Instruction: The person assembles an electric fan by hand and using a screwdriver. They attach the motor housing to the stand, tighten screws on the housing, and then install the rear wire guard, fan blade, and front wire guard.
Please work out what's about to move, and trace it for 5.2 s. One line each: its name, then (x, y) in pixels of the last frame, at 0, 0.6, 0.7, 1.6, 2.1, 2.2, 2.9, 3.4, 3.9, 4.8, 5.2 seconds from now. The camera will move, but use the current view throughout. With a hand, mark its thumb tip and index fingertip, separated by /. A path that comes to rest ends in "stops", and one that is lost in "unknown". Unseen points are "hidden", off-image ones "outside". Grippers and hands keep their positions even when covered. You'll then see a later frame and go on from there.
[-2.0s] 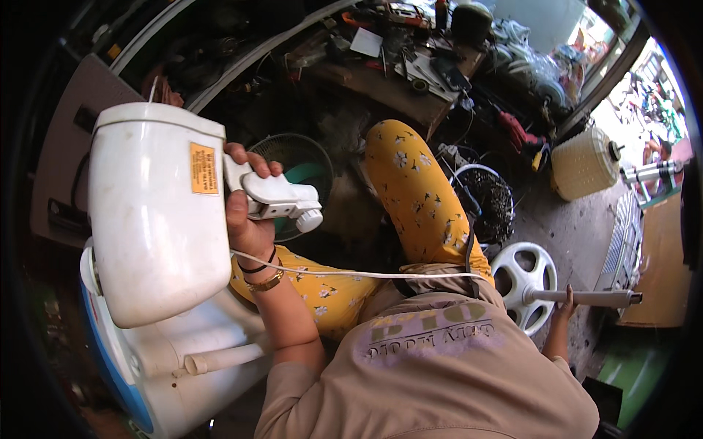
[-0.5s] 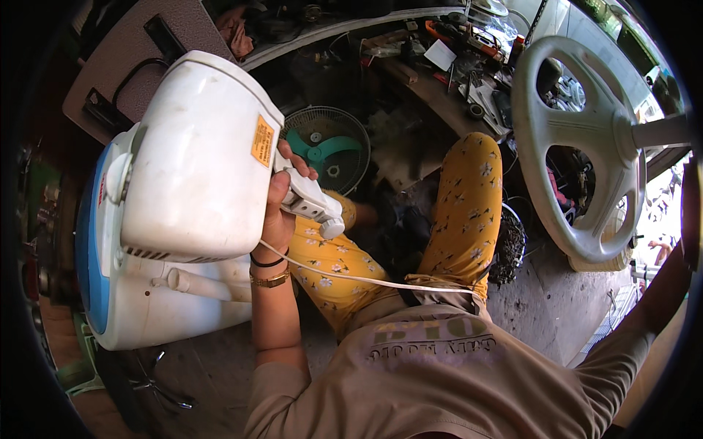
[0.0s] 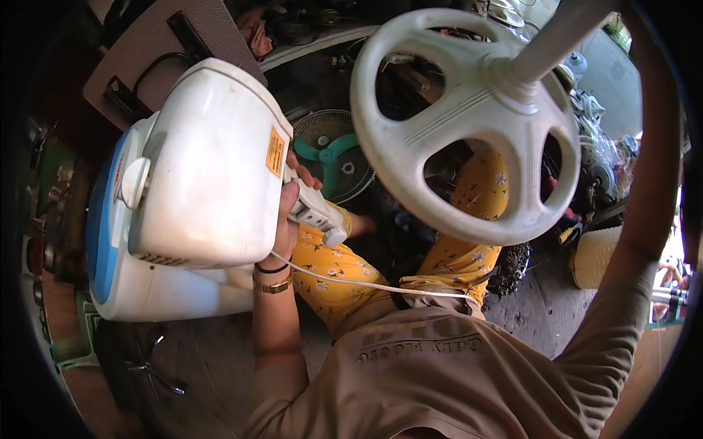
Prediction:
white fan motor housing: (214, 170) (205, 207) (203, 212) (156, 121) (55, 132) (55, 136) (93, 154) (86, 195) (108, 167) (199, 147) (211, 145)
white fan stand with round base: hidden (416, 147) (408, 149) (358, 182) (344, 203) (346, 208) (350, 210) (339, 217) (341, 210) (358, 212) (353, 206)
left hand: (295, 186)/(289, 145) (280, 214)/(264, 174) (279, 218)/(259, 177) (246, 115)/(242, 95) (145, 97)/(150, 66) (138, 102)/(149, 70) (180, 107)/(180, 110) (167, 155)/(164, 152) (192, 131)/(177, 118) (271, 134)/(250, 132) (279, 136)/(251, 130)

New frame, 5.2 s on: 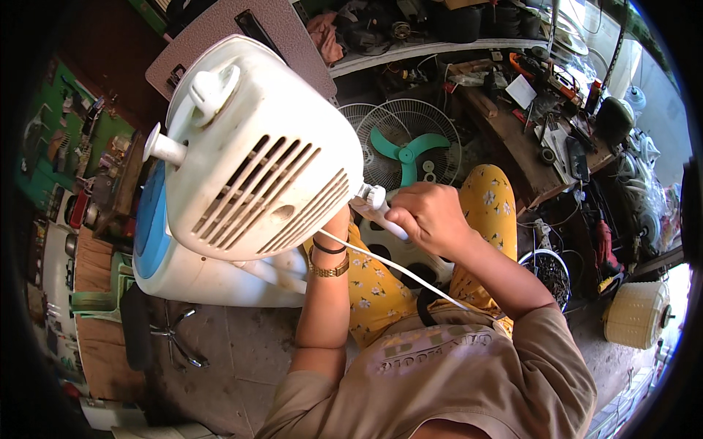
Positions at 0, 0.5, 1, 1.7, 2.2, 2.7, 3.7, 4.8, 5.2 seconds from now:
white fan motor housing: (261, 151) (328, 111) (411, 58) (450, 29) (467, 32) (469, 37) (480, 30) (457, 36) (466, 42)
left hand: (333, 151)/(305, 141) (376, 169)/(357, 144) (406, 142)/(396, 110) (452, 108)/(433, 68) (460, 105)/(423, 53) (464, 107)/(415, 48) (472, 105)/(417, 47) (458, 104)/(424, 64) (466, 102)/(436, 60)
right hand: (389, 216)/(399, 200) (399, 206)/(402, 177) (443, 186)/(451, 154) (467, 166)/(476, 134) (469, 139)/(476, 138) (470, 165)/(474, 132) (470, 145)/(478, 122) (458, 151)/(469, 120) (467, 134)/(466, 146)

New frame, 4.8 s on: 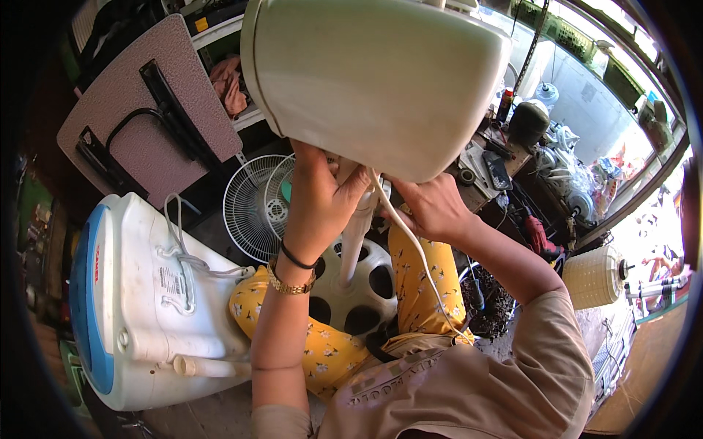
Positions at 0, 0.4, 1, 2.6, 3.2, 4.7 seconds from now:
white fan motor housing: (376, 82) (386, 89) (414, 63) (590, 109) (580, 107) (669, 227)
white fan stand with round base: (349, 274) (349, 274) (343, 290) (343, 271) (344, 269) (376, 272)
front wire guard: (288, 198) (288, 198) (288, 198) (288, 198) (274, 191) (271, 202)
teal fan blade: (287, 191) (287, 191) (287, 191) (287, 191) (272, 189) (275, 198)
white plastic guard lock nut: hidden hidden hidden (362, 249) hidden (313, 189)
left hand: (381, 161)/(339, 119) (388, 157)/(352, 112) (415, 152)/(347, 101) (291, 247)/(285, 251) (248, 233)/(243, 236) (214, 223)/(205, 224)
right hand: (383, 206)/(390, 169) (389, 185)/(389, 196) (405, 166)/(403, 190) (482, 226)/(482, 211) (485, 238)/(487, 220) (582, 257)/(571, 237)

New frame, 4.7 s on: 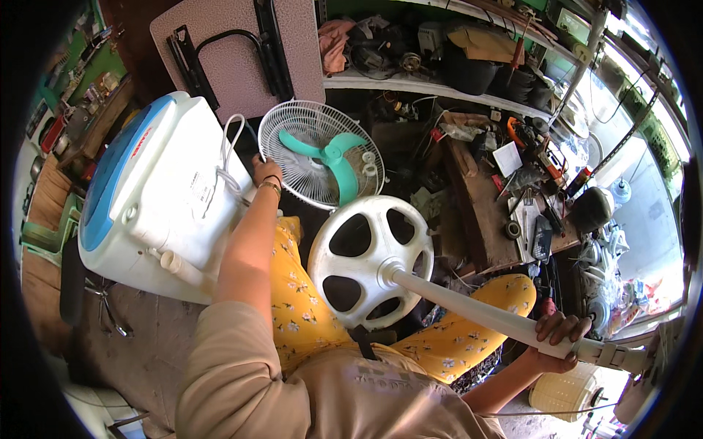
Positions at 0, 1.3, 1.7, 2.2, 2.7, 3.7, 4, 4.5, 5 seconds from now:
white fan motor housing: hidden (443, 26) (416, 50) (446, 50) (406, 53) (387, 41) (394, 39) (349, 50) (339, 48)
white fan stand with round base: (387, 271) (351, 205) (357, 213) (358, 204) (367, 218) (375, 223) (371, 225) (365, 240) (360, 239)
rear wire guard with white hub ring: (319, 156) (311, 71) (298, 71) (305, 65) (312, 31) (509, 120) (569, 268) (507, 357) (495, 340)
front wire guard: (325, 157) (290, 60) (279, 60) (289, 54) (322, 19) (519, 123) (578, 271) (510, 360) (498, 342)
teal fan blade: (331, 155) (295, 50) (289, 50) (292, 45) (333, 10) (547, 135) (600, 271) (514, 362) (504, 341)
white plastic guard lock nut: (370, 170) (351, 47) (349, 48) (347, 50) hidden hidden hidden (516, 390) (509, 368)
left hand: (266, 157)/(257, 155) (262, 102)/(268, 106) (260, 105)/(261, 105) (255, 102)/(261, 101) (264, 65)/(271, 68) (360, 92)/(384, 93) (387, 153)/(383, 146) (369, 166)/(364, 164) (363, 166)/(358, 163)
right hand: (572, 357)/(573, 333) (387, 131)/(380, 123) (364, 134)/(382, 126) (383, 146)/(378, 127) (366, 165)/(356, 142) (563, 186)/(560, 185) (570, 363)/(582, 345) (491, 418)/(508, 410) (494, 399)/(504, 395)

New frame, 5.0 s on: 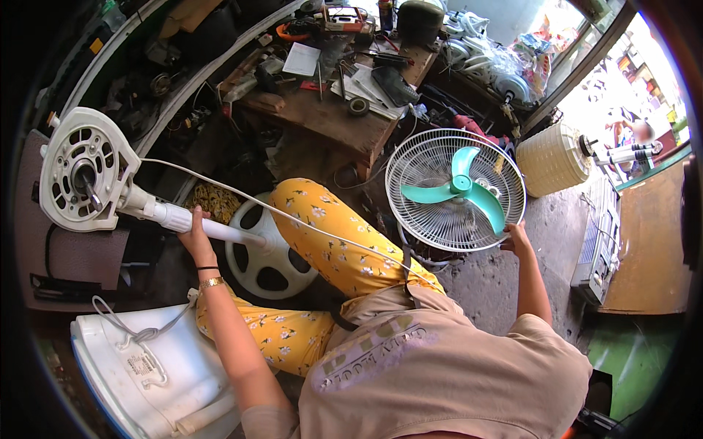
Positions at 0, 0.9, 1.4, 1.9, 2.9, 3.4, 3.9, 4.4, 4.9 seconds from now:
white fan motor housing: (90, 170) (83, 151) stops
rear wire guard with white hub ring: (455, 190) (503, 183) (394, 110) (300, 102) (98, 184) (124, 188) (101, 167) (128, 147) (104, 152)
front wire guard: (458, 190) (519, 178) (506, 172) (495, 187) (452, 176) stops
teal fan blade: (461, 187) (526, 166) (511, 161) (494, 181) (439, 180) stops
left hand: (199, 206)/(196, 207) (422, 175)/(439, 182) (331, 158)/(331, 127) (180, 266)/(164, 196) (133, 399)/(95, 358) (135, 406)/(100, 373) unknown
right hand: (507, 232)/(512, 219) (564, 251)/(561, 232) (577, 222)/(568, 211) (535, 230)/(538, 217) (400, 90)/(360, 48) (310, 91)/(309, 68) (248, 134)/(254, 114) (245, 129)/(249, 107) (238, 117)/(241, 101)

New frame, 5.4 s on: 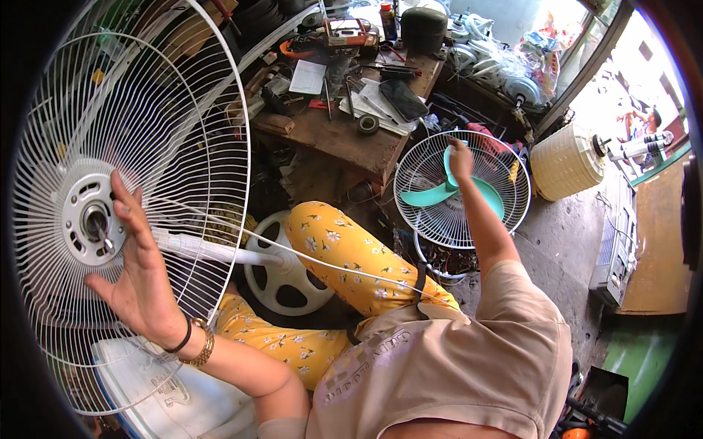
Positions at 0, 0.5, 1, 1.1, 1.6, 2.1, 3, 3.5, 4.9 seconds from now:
rear wire guard with white hub ring: (108, 217) (95, 224) (96, 223) (99, 214) (98, 225) (100, 218) (98, 223) (95, 230) (105, 225)
white plastic guard lock nut: hidden hidden (224, 193) (144, 236) (108, 205) (104, 197) (81, 259) (107, 207) (105, 206)
left hand: (87, 269)/(129, 189) (86, 280)/(115, 186) (94, 271)/(118, 183) (96, 260)/(118, 177) (99, 256)/(110, 185) (98, 254)/(112, 176) (96, 262)/(107, 173) (93, 272)/(108, 181) (104, 266)/(137, 170)
right hand: (450, 147)/(449, 142) (489, 162)/(490, 157) (239, 209)/(196, 148) (167, 249)/(114, 209) (124, 220)/(104, 181) (104, 219)/(126, 180) (91, 305)/(70, 177) (119, 227)/(109, 183) (102, 223)/(125, 178)

